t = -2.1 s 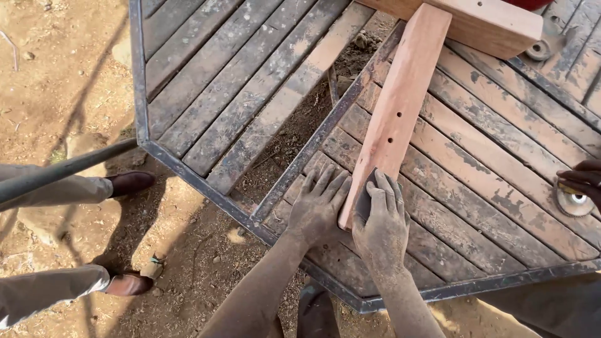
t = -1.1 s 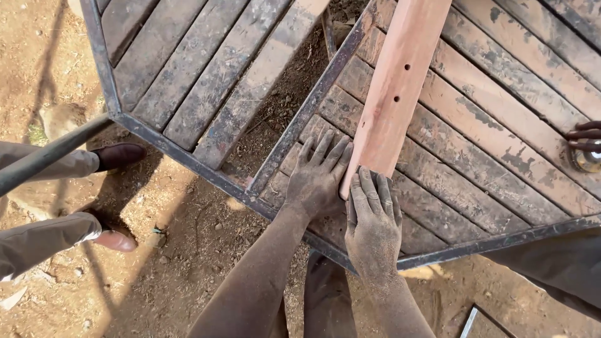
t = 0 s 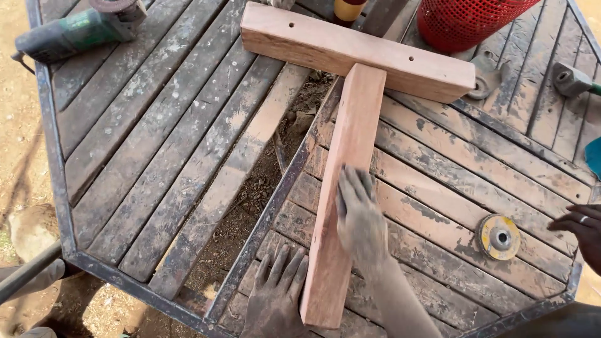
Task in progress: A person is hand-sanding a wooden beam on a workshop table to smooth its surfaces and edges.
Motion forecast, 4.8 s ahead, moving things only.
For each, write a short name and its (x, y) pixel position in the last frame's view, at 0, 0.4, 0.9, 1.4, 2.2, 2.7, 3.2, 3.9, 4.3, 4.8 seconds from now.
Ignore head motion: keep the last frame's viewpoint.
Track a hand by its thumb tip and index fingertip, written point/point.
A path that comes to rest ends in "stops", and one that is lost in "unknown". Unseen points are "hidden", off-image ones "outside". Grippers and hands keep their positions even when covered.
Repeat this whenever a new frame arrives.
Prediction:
small dark piece of sandpaper: (353, 188) (366, 109) (365, 81) (336, 220) (340, 209) (326, 288) (355, 144) (345, 241) (357, 118) (370, 84)
left hand: (316, 301)/(306, 258) (305, 286)/(305, 257) (313, 291)/(306, 254) (309, 309)/(306, 257) (314, 314)/(305, 259) (315, 305)/(305, 258) (321, 304)/(306, 256) (312, 300)/(305, 259) (321, 304)/(305, 256) (314, 301)/(303, 258)
right hand: (336, 198)/(343, 172) (350, 115)/(359, 94) (354, 88)/(358, 66) (321, 233)/(322, 207) (327, 217)/(331, 197) (315, 308)/(309, 281) (342, 155)/(341, 130) (343, 274)/(323, 241) (342, 133)/(347, 107) (363, 102)/(356, 89)

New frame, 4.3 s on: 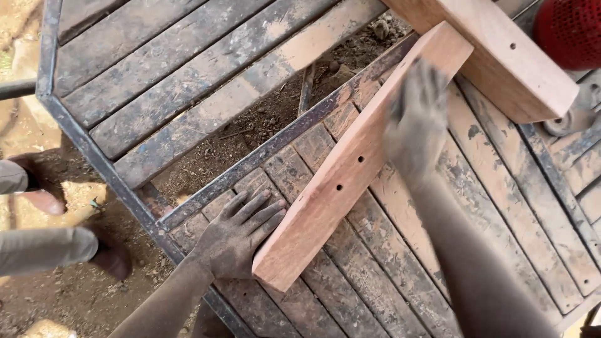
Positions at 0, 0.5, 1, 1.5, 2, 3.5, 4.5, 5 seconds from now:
wooden beam with drilled holes: (361, 158) (360, 157) (354, 159) (352, 158) (355, 152) (349, 163) (352, 158) (355, 155)
small dark piece of sandpaper: (416, 86) (454, 50) (409, 102) (323, 199) (296, 220) (315, 210) (278, 266) (293, 240)
left hand: (279, 261)/(284, 209) (273, 255)/(282, 210) (269, 256)/(276, 209) (268, 263)/(278, 212) (270, 256)/(278, 212) (270, 279)/(276, 213) (263, 267)/(278, 213) (269, 268)/(277, 211)
right hand: (390, 96)/(412, 68) (434, 69)/(434, 50) (386, 122)/(383, 119) (309, 238)/(300, 198) (305, 245)/(281, 222) (297, 232)/(300, 208) (261, 280)/(268, 255) (274, 253)/(287, 225)

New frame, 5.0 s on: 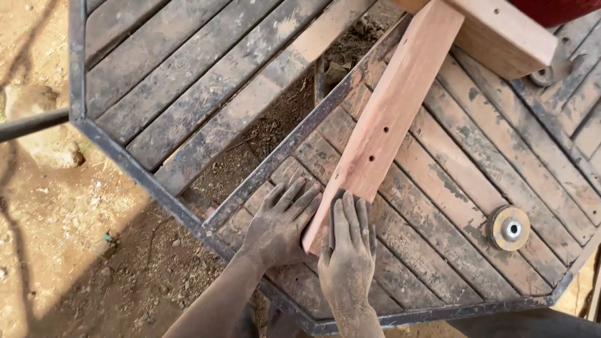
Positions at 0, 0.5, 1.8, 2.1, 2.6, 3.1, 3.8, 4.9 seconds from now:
wooden beam with drilled holes: (383, 130) (381, 131) (377, 132) (384, 132) (383, 133) (387, 137) (398, 178) (400, 159)
small dark piece of sandpaper: (347, 214) (421, 49) (346, 242) (395, 226) (379, 214) (395, 218) (393, 209) (393, 219)
left hand: (322, 252)/(321, 196) (330, 256)/(324, 192) (320, 254)/(320, 196) (313, 257)/(317, 205) (350, 251)/(319, 209) (358, 259)/(329, 224) (347, 294)/(314, 229) (333, 245)/(312, 214)
right hand: (333, 231)/(339, 202) (406, 65)/(414, 40) (347, 266)/(348, 233) (401, 244)/(404, 212) (378, 212)/(382, 193) (403, 228)/(396, 207) (373, 216)/(392, 195) (375, 219)/(385, 193)

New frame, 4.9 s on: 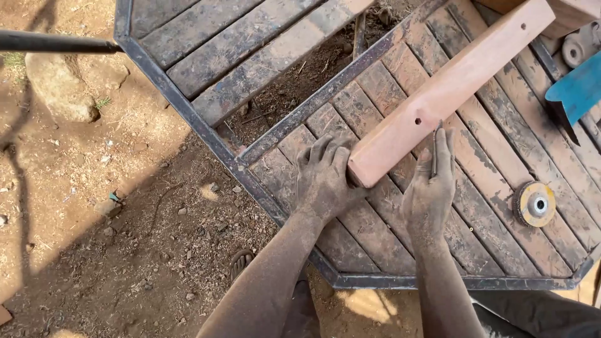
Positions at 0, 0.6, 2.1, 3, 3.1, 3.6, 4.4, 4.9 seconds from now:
wooden beam with drilled holes: (453, 89) (414, 81) (414, 56) (417, 59) (410, 84) (447, 111) (439, 83) (427, 78)
small dark piece of sandpaper: (438, 152) (386, 188) (400, 153) (386, 162) (382, 185) (374, 196) (401, 181) (381, 166)
left hand: (366, 188)/(350, 152) (365, 203)/(356, 162) (366, 182)/(362, 141) (348, 188)/(361, 151) (335, 190)/(357, 161) (396, 153)/(393, 127) (372, 174)/(384, 154) (357, 187)/(360, 161)
right hand: (419, 152)/(432, 126) (365, 199)/(378, 171) (379, 164)/(389, 140) (361, 184)/(389, 149) (359, 205)/(384, 173) (342, 198)/(379, 170) (376, 201)/(402, 165) (356, 181)/(381, 151)

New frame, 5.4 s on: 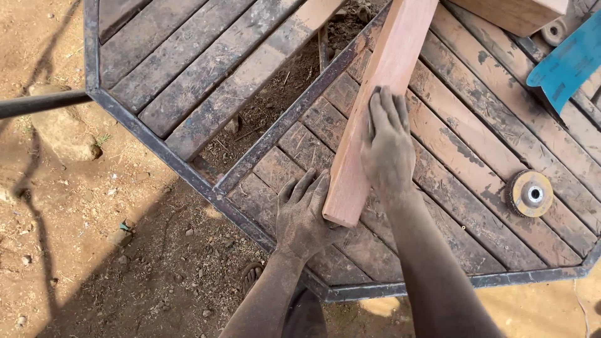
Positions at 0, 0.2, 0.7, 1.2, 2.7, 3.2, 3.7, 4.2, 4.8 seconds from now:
wooden beam with drilled holes: (380, 99) (381, 85) (379, 86) (381, 87) (379, 86) (383, 92) (386, 85) (385, 91) (380, 99)
small dark piece of sandpaper: (383, 111) (348, 163) (370, 123) (383, 92) outside outside outside (400, 116) (384, 162)
left hand: (346, 225)/(328, 176) (343, 219)/(328, 177) (345, 223)/(328, 176) (355, 219)/(326, 174) (323, 189)/(327, 170) (326, 193)/(328, 172) (355, 207)/(330, 170) (365, 214)/(333, 172) (344, 219)/(331, 174)
right hand: (365, 130)/(372, 105) (331, 173)/(342, 143) (353, 132)/(365, 106) (366, 105)/(382, 77) outside outside (431, 6)/outside (388, 134)/(401, 103) (371, 173)/(384, 147)

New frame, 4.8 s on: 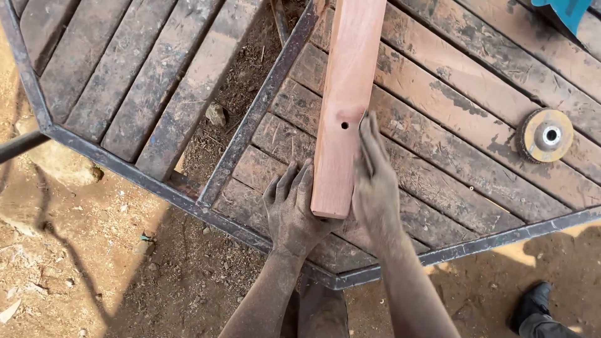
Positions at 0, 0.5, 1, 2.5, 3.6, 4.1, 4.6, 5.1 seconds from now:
wooden beam with drilled holes: (352, 66) (354, 51) stops
small dark piece of sandpaper: (366, 139) (347, 109) (375, 47) outside outside outside outside outside
left hand: (337, 204)/(313, 162) (353, 204)/(313, 167) (348, 201)/(311, 164) (318, 186)/(313, 160) (328, 188)/(315, 160) (319, 180)/(314, 158) stops
right hand: (354, 154)/(364, 123) (342, 143)/(329, 106) (364, 67)/(364, 37) outside outside outside outside outside

